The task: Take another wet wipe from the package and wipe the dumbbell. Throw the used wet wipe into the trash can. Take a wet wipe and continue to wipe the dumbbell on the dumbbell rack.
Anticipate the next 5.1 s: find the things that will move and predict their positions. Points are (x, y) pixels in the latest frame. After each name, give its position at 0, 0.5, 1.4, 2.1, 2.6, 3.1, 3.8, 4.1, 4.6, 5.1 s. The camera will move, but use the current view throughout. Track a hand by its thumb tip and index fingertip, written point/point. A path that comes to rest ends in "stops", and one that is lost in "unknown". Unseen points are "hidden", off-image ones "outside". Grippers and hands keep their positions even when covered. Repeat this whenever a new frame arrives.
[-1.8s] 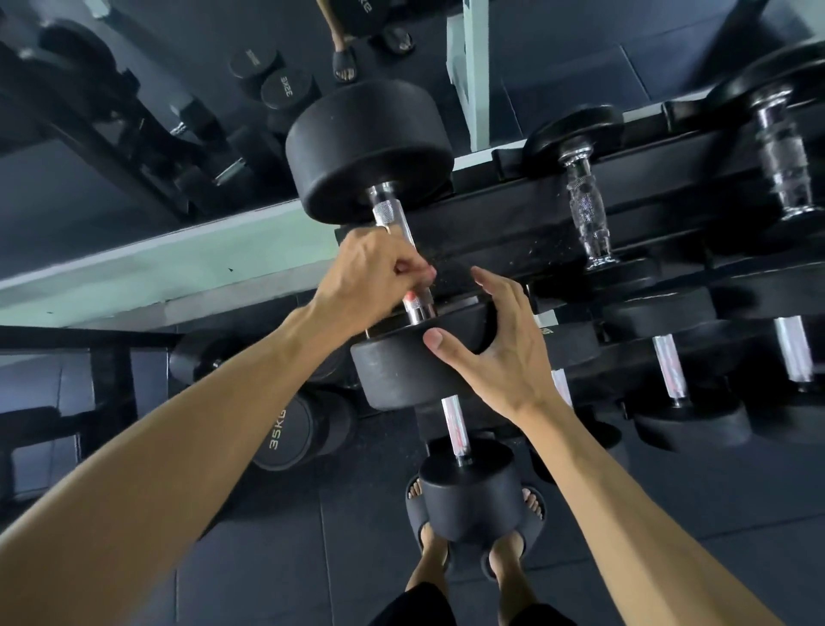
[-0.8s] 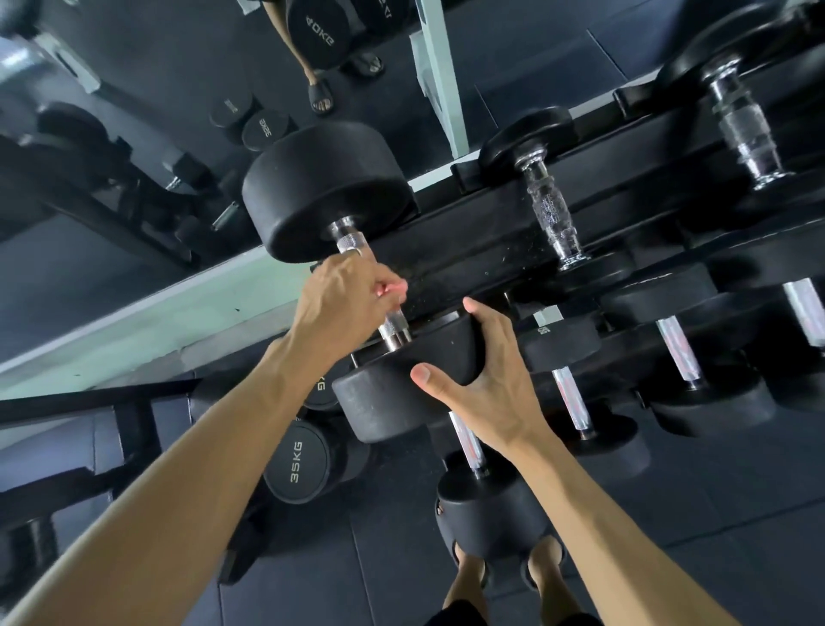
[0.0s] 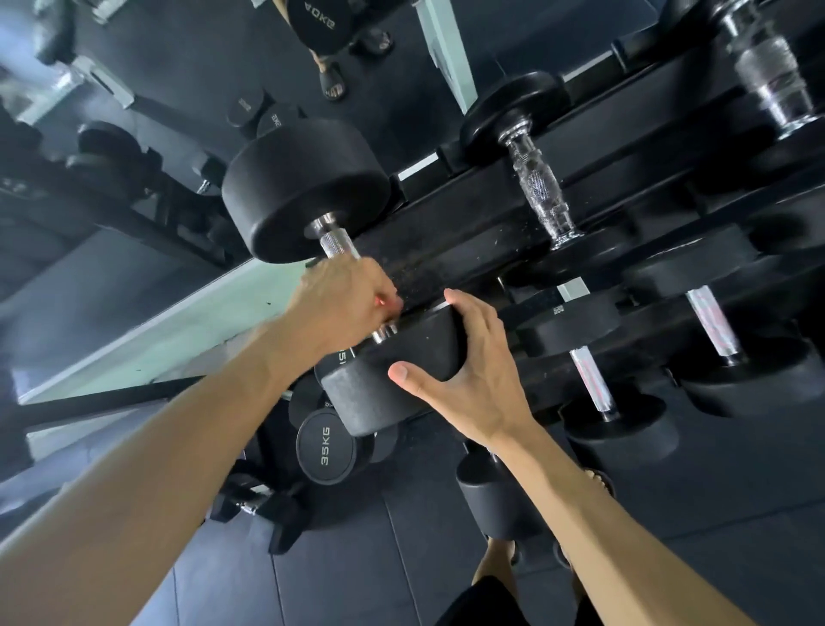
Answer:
crumpled pink-stained wet wipe: (384, 303) (377, 314) (697, 353) outside outside outside outside outside stops
left hand: (398, 299)/(403, 302) (399, 323)/(400, 318) outside unknown
right hand: (393, 366)/(443, 286) (388, 367)/(444, 286) outside unknown

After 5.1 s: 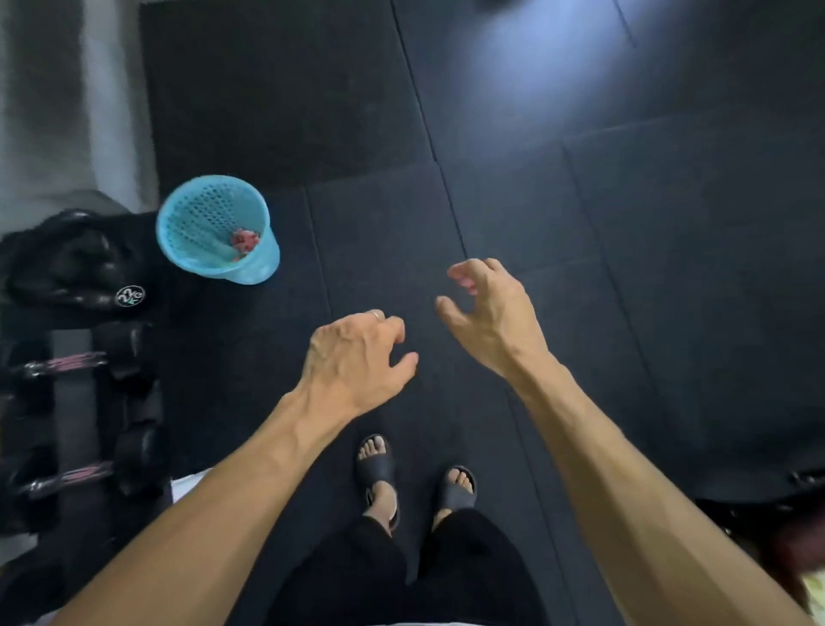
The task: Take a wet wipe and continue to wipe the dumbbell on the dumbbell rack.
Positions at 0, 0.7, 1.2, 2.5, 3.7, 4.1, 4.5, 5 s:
left hand: (423, 349)/(403, 334) outside outside outside outside outside outside outside
right hand: (440, 296)/(450, 274) outside outside outside outside outside outside outside

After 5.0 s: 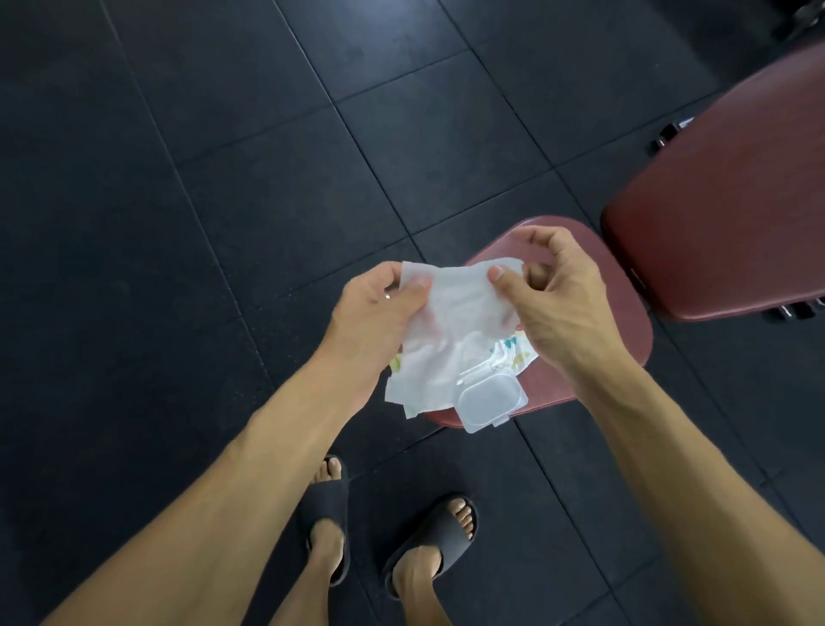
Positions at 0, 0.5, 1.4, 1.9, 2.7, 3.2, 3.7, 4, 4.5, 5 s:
white wet wipe: (451, 323) (444, 354) (392, 311) (370, 340) outside outside outside outside outside outside
torn piece of white wet wipe: hidden hidden (507, 356) (466, 389) hidden hidden hidden hidden hidden hidden
left hand: (424, 281)/(436, 283) (439, 320)/(443, 300) (383, 298)/(375, 275) (358, 317)/(362, 284) outside outside outside outside outside outside
right hand: (493, 266)/(507, 235) (493, 292)/(494, 260) (505, 338)/(497, 339) (452, 309)/(445, 309) outside outside outside outside outside outside

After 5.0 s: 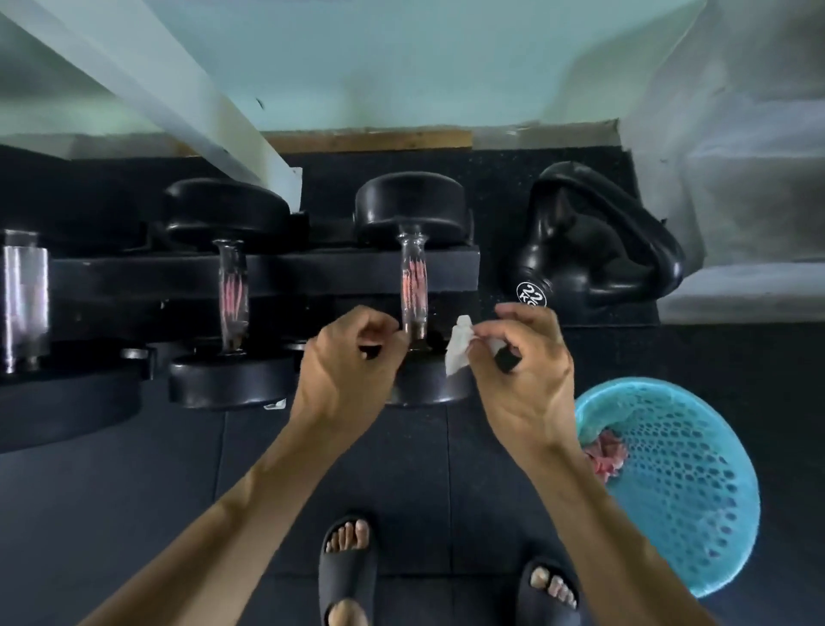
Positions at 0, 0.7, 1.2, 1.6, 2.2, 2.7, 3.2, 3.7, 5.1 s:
white wet wipe: (460, 345) (420, 254) (416, 264) (422, 265) (425, 309) (420, 335) (424, 271) (409, 288) (397, 262)
left hand: (402, 329)/(405, 332) (418, 345)/(401, 356) (404, 347)/(394, 357) (402, 346)/(391, 358) (403, 348)/(392, 356) (403, 347)/(391, 358) (404, 347)/(390, 358) (403, 345)/(390, 357) (402, 339)/(388, 359)
right hand: (475, 337)/(471, 334) (418, 247)/(418, 249) (417, 263)/(416, 252) (418, 265)/(418, 248) (416, 308)/(413, 296) (415, 334)/(409, 330) (420, 281)/(405, 261) (423, 301)/(402, 287) (447, 243)/(389, 264)

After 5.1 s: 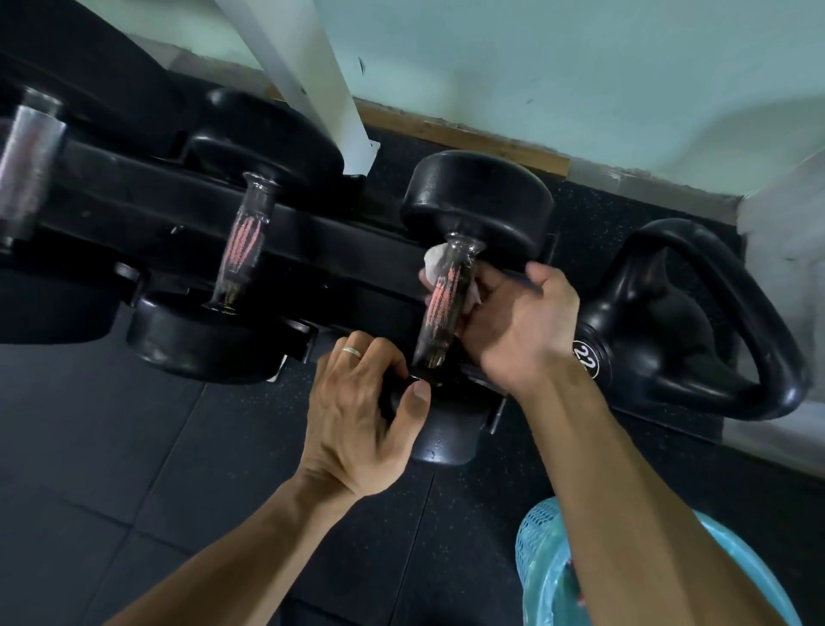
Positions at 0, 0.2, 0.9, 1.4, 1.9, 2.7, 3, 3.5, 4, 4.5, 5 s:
white wet wipe: (446, 268) (432, 341) (437, 341) (451, 368) (411, 285) (452, 277) (446, 299) (449, 267) (426, 319) (422, 353) (445, 328)
left hand: (420, 368)/(395, 382) (421, 370)/(396, 382) (422, 367)/(396, 383) (430, 379)/(436, 348) (399, 271)/(390, 272) (438, 298)/(459, 279) (435, 309)/(451, 294) (446, 275)/(456, 257) (435, 322)/(437, 310) (431, 360)/(430, 353) (451, 331)/(441, 318)
right hand: (515, 265)/(436, 268) (485, 292)/(419, 347) (451, 346)/(431, 356) (454, 382)/(449, 353) (435, 370)/(480, 352) (406, 371)/(446, 364) (406, 369)/(446, 366) (416, 371)/(476, 363) (420, 370)/(465, 366) (423, 370)/(473, 365) (404, 371)/(499, 370)

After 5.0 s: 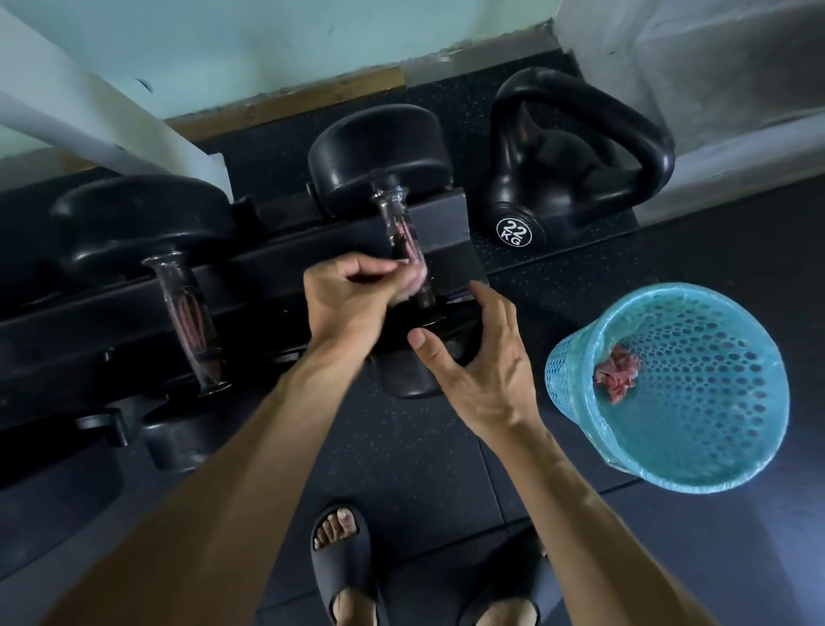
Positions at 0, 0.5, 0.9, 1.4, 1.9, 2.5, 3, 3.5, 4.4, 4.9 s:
white wet wipe: (410, 278) (399, 264) (400, 241) (405, 212) (409, 234) (410, 230) (434, 281) (429, 291) (396, 331) (189, 389)
left hand: (416, 276)/(402, 272) (409, 264)/(393, 254) (409, 239)/(391, 238) (414, 210)/(401, 204) (402, 243)/(419, 230) (397, 239)/(412, 221) (438, 302)/(441, 309) (426, 294)/(433, 298) (393, 332)/(402, 320) (181, 378)/(171, 372)
right hand: (407, 329)/(469, 281) (413, 346)/(475, 280) (403, 348)/(468, 283) (399, 347)/(471, 285) (412, 347)/(472, 284) (411, 348)/(480, 283) (400, 346)/(481, 284) (408, 344)/(486, 289) (415, 357)/(458, 298) (195, 407)/(181, 366)

